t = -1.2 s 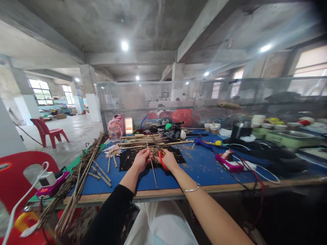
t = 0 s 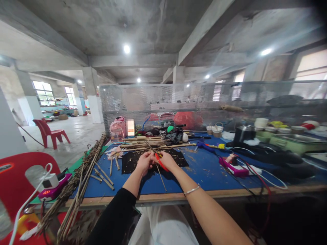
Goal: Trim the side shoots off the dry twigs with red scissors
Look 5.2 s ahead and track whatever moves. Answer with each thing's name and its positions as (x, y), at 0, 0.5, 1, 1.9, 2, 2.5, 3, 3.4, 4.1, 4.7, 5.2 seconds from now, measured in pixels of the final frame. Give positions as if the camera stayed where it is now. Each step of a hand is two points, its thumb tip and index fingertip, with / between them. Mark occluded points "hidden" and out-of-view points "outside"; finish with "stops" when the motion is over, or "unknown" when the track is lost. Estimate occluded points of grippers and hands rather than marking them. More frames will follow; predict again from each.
right hand: (153, 159)/(157, 157) (153, 159)/(157, 158) (155, 161)/(160, 162) (155, 162)/(160, 160) (155, 163)/(161, 162) (155, 163)/(160, 158) (156, 163)/(160, 159) (155, 163)/(161, 162) (155, 164)/(160, 160) stops

